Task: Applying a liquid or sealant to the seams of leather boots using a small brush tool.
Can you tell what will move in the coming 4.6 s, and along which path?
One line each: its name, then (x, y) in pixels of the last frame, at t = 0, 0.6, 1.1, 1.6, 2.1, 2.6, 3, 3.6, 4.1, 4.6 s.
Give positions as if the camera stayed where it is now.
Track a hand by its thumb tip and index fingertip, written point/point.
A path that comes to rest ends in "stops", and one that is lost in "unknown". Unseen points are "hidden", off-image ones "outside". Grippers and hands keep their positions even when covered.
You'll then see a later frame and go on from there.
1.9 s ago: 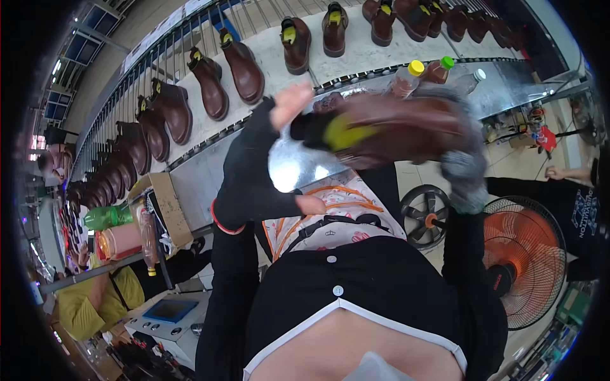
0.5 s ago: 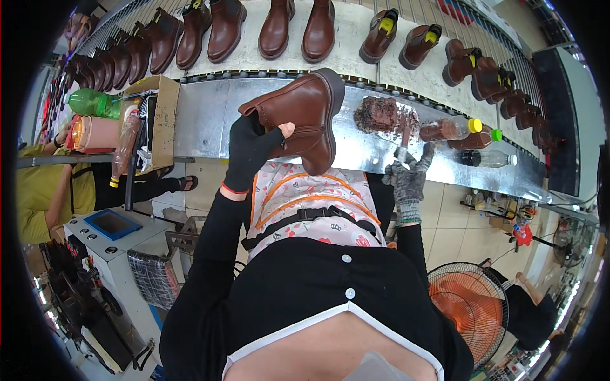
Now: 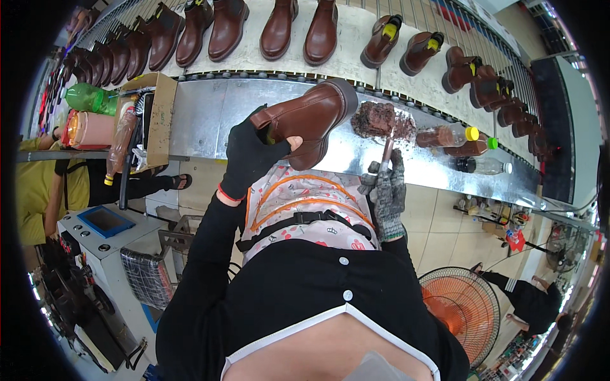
brown leather ankle boot: (307, 119) (305, 122) (310, 124) (310, 123) (311, 123) (289, 113) (245, 114) (252, 105) (259, 99) (318, 44)
syringe-like applicator with brown liquid: (387, 154) (393, 154) (385, 144) (375, 153) (374, 151) (408, 152) (385, 151) (386, 151) (391, 155) (390, 154)
left hand: (297, 140)/(283, 114) (298, 145)/(284, 117) (300, 145)/(287, 118) (299, 145)/(285, 119) (301, 144)/(287, 118) (280, 124)/(269, 104) (221, 111)/(221, 106) (214, 115)/(214, 115) (224, 105)/(220, 91) (302, 29)/(292, 22)
right hand: (383, 169)/(394, 154) (393, 170)/(412, 153) (390, 176)/(386, 156) (375, 195)/(371, 160) (371, 195)/(371, 159) (428, 181)/(427, 130) (369, 166)/(384, 146) (373, 156)/(381, 150) (378, 157)/(388, 153) (374, 155)/(381, 157)

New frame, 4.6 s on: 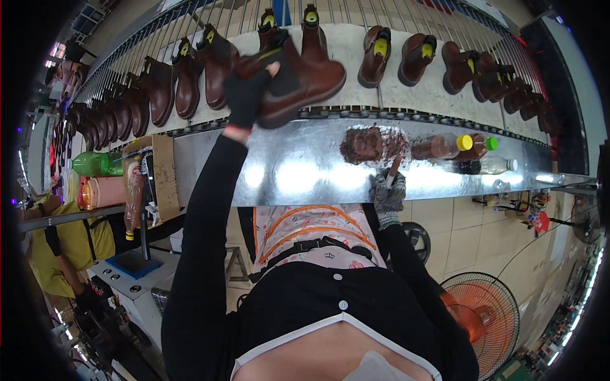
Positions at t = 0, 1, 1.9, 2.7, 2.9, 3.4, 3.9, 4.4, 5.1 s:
brown leather ankle boot: (291, 84) (352, 51) stops
brown leather ankle boot: (314, 38) (319, 57) (274, 167) (266, 169) (268, 172) (271, 183) (271, 184) (272, 183) (255, 159)
syringe-like applicator with brown liquid: (393, 171) (388, 183) (369, 174) (378, 177) (375, 174) (356, 173) (335, 186) (333, 183) (299, 165)
left hand: (273, 68)/(263, 61) (330, 55)/(306, 49) (273, 159)/(259, 144) (198, 133)/(255, 145) (195, 165)/(255, 167) (198, 188)/(259, 185) (199, 194)/(258, 190) (201, 192)/(259, 188) (182, 147)/(229, 155)
right hand: (376, 176)/(384, 176) (374, 185)/(379, 183) (361, 184)/(378, 163) (366, 193)/(389, 168) (370, 192)/(382, 173) (365, 208)/(358, 188) (341, 243)/(333, 197) (346, 232)/(335, 194) (322, 187)/(308, 174)

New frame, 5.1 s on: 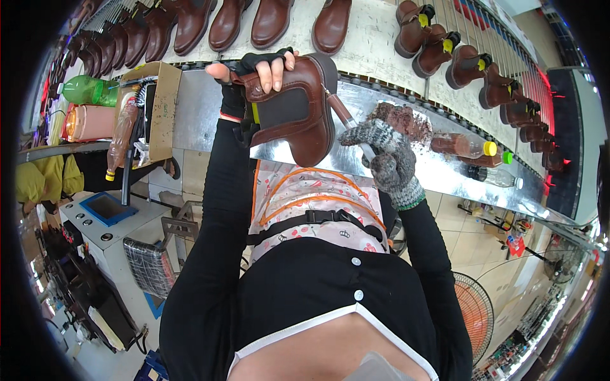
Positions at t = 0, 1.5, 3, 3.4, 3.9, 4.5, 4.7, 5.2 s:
brown leather ankle boot: (295, 107) (283, 98) (320, 126) (321, 127) (318, 128) (323, 127) (327, 123) (326, 119)
syringe-like applicator with brown liquid: (351, 125) (355, 152) (370, 140) (359, 152) (366, 165) (372, 194) (375, 196) (386, 203)
left hand: (203, 75)/(263, 95) (200, 46)/(244, 52) (305, 147)/(279, 128) (305, 160)/(286, 141) (302, 164)/(292, 141) (319, 163)/(308, 140) (319, 154)/(311, 135) (307, 140)/(310, 126)
right hand: (382, 156)/(351, 138) (384, 144)/(352, 148) (380, 138)/(363, 136) (376, 154)/(354, 148) (413, 152)/(366, 156) (384, 203)/(368, 199) (386, 216)/(370, 202) (396, 218)/(387, 201)

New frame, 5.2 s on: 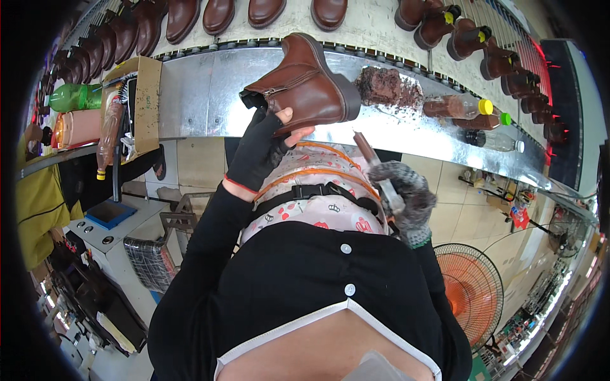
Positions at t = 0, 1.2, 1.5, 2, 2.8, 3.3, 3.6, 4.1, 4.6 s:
brown leather ankle boot: (305, 88) (389, 1) stops
brown leather ankle boot: (329, 13) outside outside (284, 69) (276, 100) (278, 92) (281, 94) (283, 97) (264, 82)
syringe-like applicator with brown liquid: (377, 171) (390, 129) (390, 130) (389, 117) (370, 129) (376, 114) (369, 111) (359, 109) (328, 92)
left hand: (286, 110)/(289, 97) outside (341, 15)/outside (290, 103)/(271, 77) (282, 18)/(297, 51) (221, 64)/(259, 93) (223, 76)/(262, 98) (223, 80)/(263, 101) (196, 50)/(238, 75)
right hand: (389, 186)/(378, 170) (375, 130)/(376, 127) (375, 128)/(378, 125) (375, 125)/(386, 114) (372, 138)/(380, 119) (382, 140)/(378, 123) (369, 155)/(364, 122) (361, 156)/(355, 121) (336, 126)/(328, 108)

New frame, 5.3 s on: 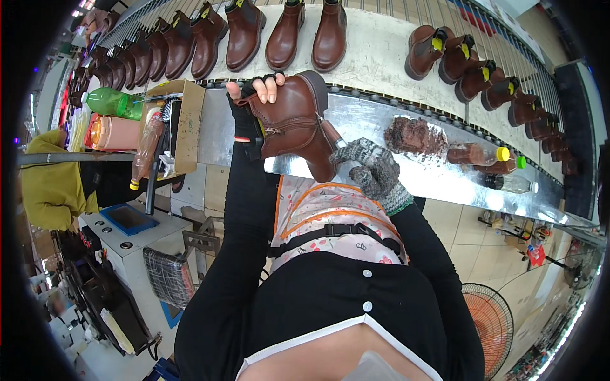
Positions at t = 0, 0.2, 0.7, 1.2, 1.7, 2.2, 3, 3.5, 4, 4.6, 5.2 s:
brown leather ankle boot: (295, 122) (293, 123) (292, 121) (297, 119) (312, 118) (311, 122) (333, 156) (341, 156) (352, 154) (349, 137) (391, 38)
syringe-like applicator with brown liquid: (340, 145) (339, 149) (349, 161) (359, 170) (371, 169) (384, 168) (385, 169) (388, 191) (406, 209) (429, 208) (403, 166)
left hand: (223, 85)/(260, 104) (220, 86)/(256, 103) (219, 82)/(254, 97) (229, 68)/(261, 78) (268, 62)/(279, 63) (279, 72)/(265, 67) (315, 180)/(292, 161) (337, 191)/(333, 172) (348, 173)/(346, 163) (332, 145)/(340, 143) (397, 46)/(379, 31)
right hand: (348, 172)/(337, 157) (349, 173)/(337, 162) (360, 182)/(351, 175) (373, 178)/(360, 180) (403, 161)/(371, 167) (417, 154)/(384, 166) (393, 168)/(381, 167) (394, 193)/(386, 192) (420, 220)/(405, 216) (430, 220)/(431, 193) (391, 174)/(406, 163)

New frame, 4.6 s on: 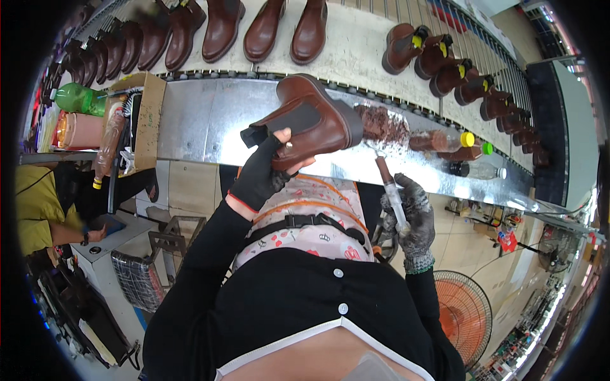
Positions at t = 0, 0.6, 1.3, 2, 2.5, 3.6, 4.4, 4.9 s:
brown leather ankle boot: (307, 122) (359, 22) (372, 37) stops
brown leather ankle boot: (309, 33) (309, 33) (320, 24) (240, 144) (240, 144) (240, 141) (267, 135) (270, 133)
syringe-like applicator with brown liquid: (393, 193) (366, 154) (374, 161) (377, 149) hidden (385, 161) (382, 161) (382, 151)
left hand: (289, 130)/(298, 129) (363, 34)/(346, 19) (330, 34)/(309, 23) (235, 117)/(212, 87) unknown
right hand: (395, 206)/(395, 178) (354, 162)/(369, 151) (360, 166)/(368, 157) (367, 153)/(369, 147) (368, 145)/(376, 132) (371, 173)/(382, 151) (381, 178)/(381, 172) (385, 180)/(383, 157)

